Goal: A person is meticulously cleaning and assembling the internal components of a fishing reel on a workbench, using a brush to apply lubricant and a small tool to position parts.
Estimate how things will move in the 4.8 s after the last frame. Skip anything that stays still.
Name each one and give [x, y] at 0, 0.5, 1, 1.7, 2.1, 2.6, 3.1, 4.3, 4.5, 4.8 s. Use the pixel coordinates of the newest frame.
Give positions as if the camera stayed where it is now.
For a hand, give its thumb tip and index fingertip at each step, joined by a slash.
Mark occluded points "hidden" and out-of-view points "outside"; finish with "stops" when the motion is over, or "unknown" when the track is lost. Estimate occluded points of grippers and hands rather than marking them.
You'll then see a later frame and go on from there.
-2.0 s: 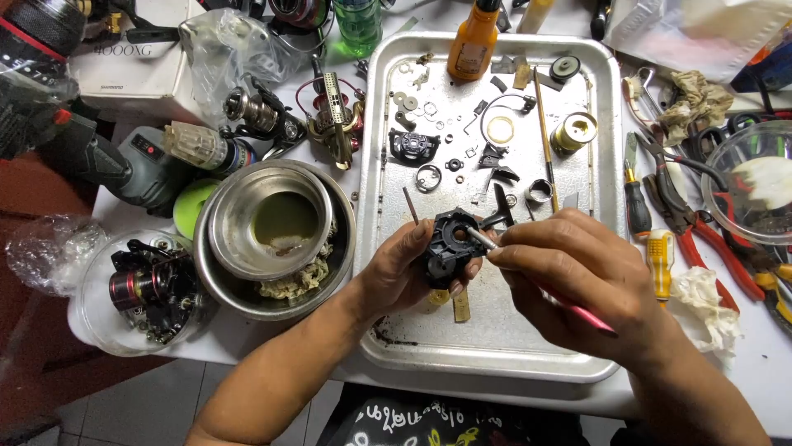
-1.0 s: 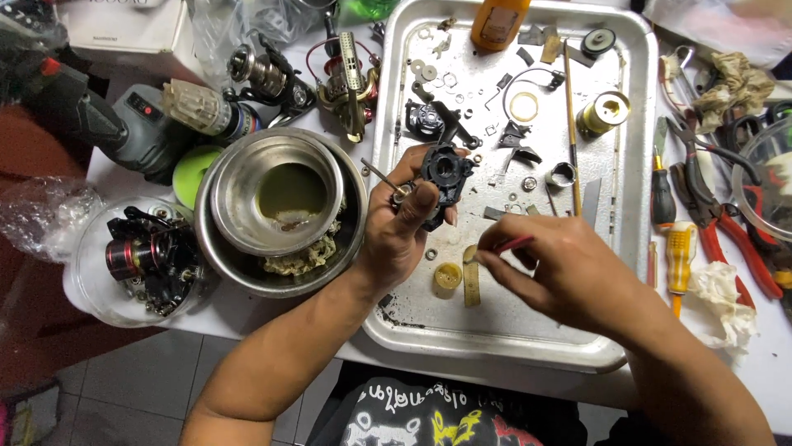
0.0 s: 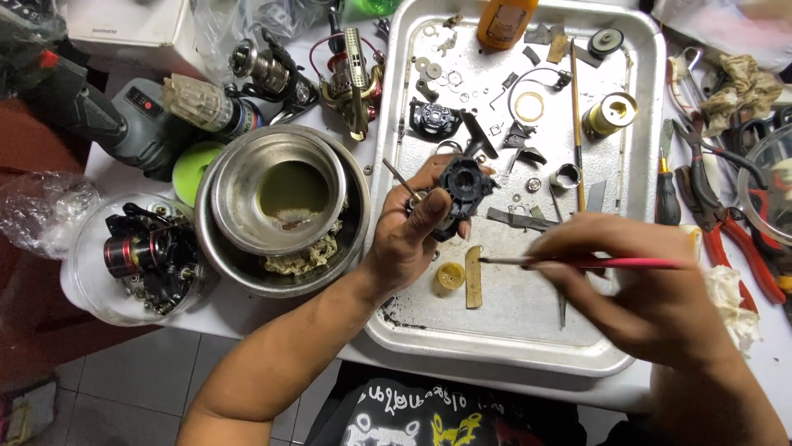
black fishing reel body: [460, 190] [480, 231] [489, 253] [499, 253] [501, 250] [497, 233] [487, 235] [496, 240] [498, 241] [467, 200]
pink-handled brush: [582, 261] [618, 233] [621, 242] [623, 284] [607, 299] [595, 301] [597, 287] [603, 304] [608, 282] [718, 265]
left hand: [443, 202]/[472, 172] [456, 236]/[507, 199] [473, 268]/[514, 234] [505, 294]/[522, 242] [507, 284]/[521, 236] [486, 235]/[506, 232] [470, 220]/[515, 221] [496, 263]/[512, 223] [497, 268]/[515, 225] [448, 212]/[486, 179]
right hand: [543, 269]/[532, 256] [580, 235]/[576, 226] [584, 245]/[568, 236] [571, 277]/[574, 273] [552, 279]/[562, 267] [539, 275]/[553, 264] [544, 277]/[555, 259] [535, 281]/[558, 273] [552, 269]/[565, 264] [681, 256]/[658, 233]

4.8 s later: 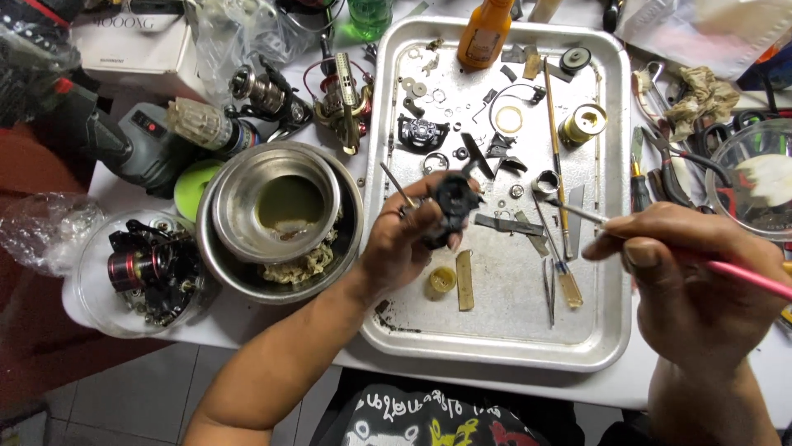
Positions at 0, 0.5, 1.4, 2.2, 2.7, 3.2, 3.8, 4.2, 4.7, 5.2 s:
black fishing reel body: [452, 204] [432, 198] [421, 198] [420, 225] [420, 219] [459, 218] [492, 237] [496, 254] [500, 256] [506, 259]
pink-handled brush: [674, 250] [533, 302] [467, 288] [490, 303] stops
small silver ball bearing: hidden [423, 268] [423, 268] hidden hidden [527, 246] [554, 247] [544, 252] [539, 254] [527, 256]
left hand: [434, 214]/[469, 185] [413, 206]/[455, 174] [390, 195]/[457, 181] [393, 259]/[443, 198] [396, 248]/[441, 192] [446, 233]/[474, 201] [483, 243]/[502, 226] [500, 275]/[512, 243] [497, 267]/[515, 245] [490, 259]/[521, 260]
right hand: [639, 243]/[621, 225] [538, 314]/[521, 293] [479, 315]/[482, 299] [426, 252]/[432, 243] [441, 263]/[460, 247] [525, 238]/[519, 252] [534, 257]/[540, 249] [527, 253]/[524, 259] [529, 263]/[530, 261] [532, 265]/[548, 244]

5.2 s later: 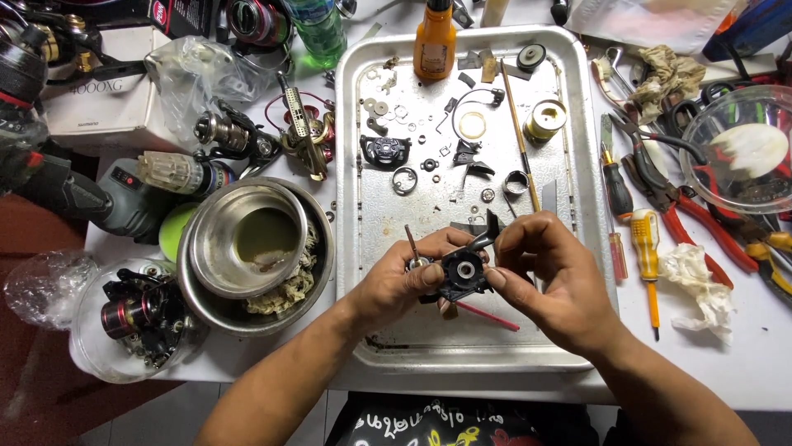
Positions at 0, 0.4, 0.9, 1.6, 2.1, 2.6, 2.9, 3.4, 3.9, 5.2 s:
black fishing reel body: [460, 271] [464, 276] [462, 277] [464, 275] [434, 245] [414, 242] [425, 251] [437, 271] [437, 269] [404, 233]
small silver ball bearing: [465, 270] [475, 275] [476, 277] [453, 256] [435, 241] [406, 240] [418, 251] hidden hidden [384, 221]
orange oil bottle with black nozzle: [434, 43] [434, 43] [434, 43] [434, 43] [434, 43] [434, 43] [434, 43] [434, 43] [434, 43] [531, 121]
left hand: [440, 275]/[480, 270] [454, 285]/[485, 268] [455, 276]/[481, 267] [458, 281]/[474, 267] [410, 240]/[461, 236] [380, 232]/[444, 222] [391, 243]/[452, 230] [427, 289]/[459, 253] [437, 296]/[455, 245] [371, 234]/[434, 213]
right hand: [492, 274]/[507, 250] [482, 277]/[495, 253] [480, 278]/[480, 257] [483, 278]/[481, 264] [532, 207]/[542, 239] [661, 245]/[699, 236] [693, 273]/[709, 273] [488, 338]/[489, 331] [485, 344]/[478, 322] [500, 154]/[524, 105]

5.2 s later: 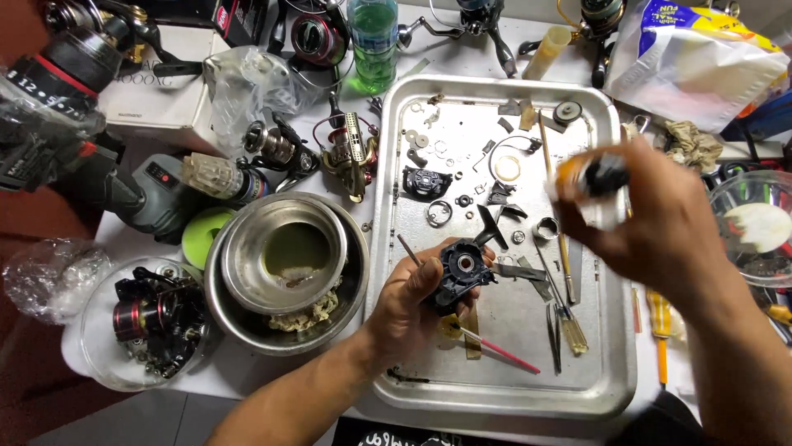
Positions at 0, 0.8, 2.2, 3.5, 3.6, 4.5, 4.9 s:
black fishing reel body: [459, 270] [474, 275] [471, 277] stops
small silver ball bearing: [465, 263] [481, 269] [476, 271] stops
orange oil bottle with black nozzle: [584, 177] [571, 268] [588, 273] [572, 277] [572, 277] [597, 265] [586, 269]
left hand: [436, 269]/[483, 251] [457, 273]/[477, 276] [449, 274]/[485, 267] [455, 277]/[479, 279] [455, 277]/[481, 277] [450, 269]/[485, 256] [449, 269]/[484, 256]
right hand: [555, 205]/[584, 164] [590, 281]/[586, 239] [596, 284]/[608, 240] [595, 278]/[595, 246] [595, 278]/[597, 246] [606, 273]/[612, 232] [600, 282]/[600, 239]

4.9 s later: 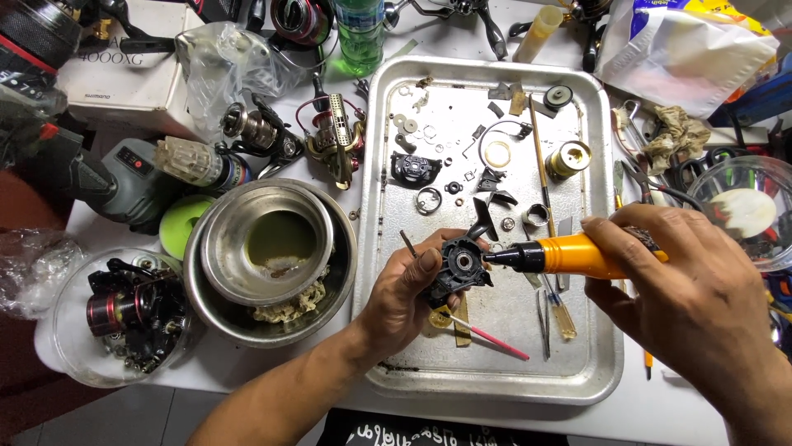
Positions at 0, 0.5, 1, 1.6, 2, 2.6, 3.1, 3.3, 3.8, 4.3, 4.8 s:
black fishing reel body: [459, 268] [459, 267] [460, 269] [465, 269] [467, 269] [463, 269] [411, 238] [412, 249] [399, 281] [461, 341] [471, 307]
pink-handled brush: [485, 336] [485, 336] [485, 336] [485, 336] [485, 336] [485, 336] [485, 336] [485, 336] [485, 336] [482, 339] [647, 315]
small silver ball bearing: [464, 261] [464, 261] [465, 262] [470, 264] [471, 264] [468, 263] [413, 228] [414, 240] [401, 274] [464, 336] [475, 302]
orange oil bottle with black nozzle: [577, 255] [575, 256] [567, 259] [559, 260] [558, 260] [612, 247] [546, 178] [470, 208] [454, 224] [444, 229] [444, 229]
left hand: [438, 257]/[473, 243] [434, 254]/[474, 245] [440, 259]/[477, 245] [445, 264]/[478, 263] [448, 268]/[474, 270] [445, 263]/[478, 244] [382, 238]/[432, 215] [376, 248]/[436, 222] [357, 295]/[434, 265] [414, 354]/[491, 324] [439, 310]/[495, 275]
right hand: [590, 267]/[591, 224] [590, 271]/[590, 225] [585, 280]/[583, 228] [580, 275]/[577, 232] [578, 274]/[577, 231] [604, 261]/[616, 214] [533, 213]/[538, 176] [469, 237]/[464, 209] [454, 248]/[448, 189] [490, 347]/[496, 332] [637, 329]/[637, 311]

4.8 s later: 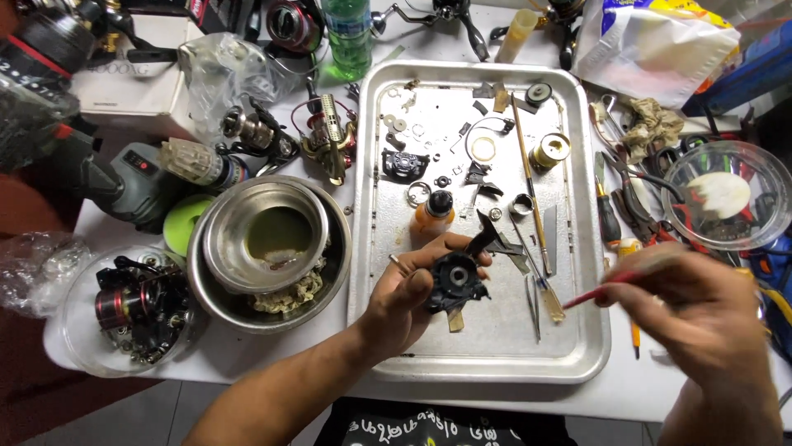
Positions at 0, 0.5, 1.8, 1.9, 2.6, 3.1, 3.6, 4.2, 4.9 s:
pink-handled brush: [619, 281] [558, 255] [536, 248] [539, 247] [532, 239] [533, 249] [532, 255] [530, 245] [537, 254]
small silver ball bearing: [459, 275] [472, 273] stops
left hand: [424, 279]/[479, 252] [447, 270]/[489, 259] [449, 271]/[491, 269] [452, 270]/[491, 277] [452, 265]/[497, 254] [449, 269]/[489, 255] [450, 273]/[489, 268] [450, 274]/[485, 252] [451, 274]/[485, 257]
right hand: [613, 298]/[613, 282] [531, 269]/[527, 254] [512, 265]/[502, 255] [517, 264]/[496, 255] [515, 252]/[483, 243] [512, 260]/[493, 257] [501, 273]/[511, 263] [517, 258]/[490, 248] [503, 273]/[517, 259]

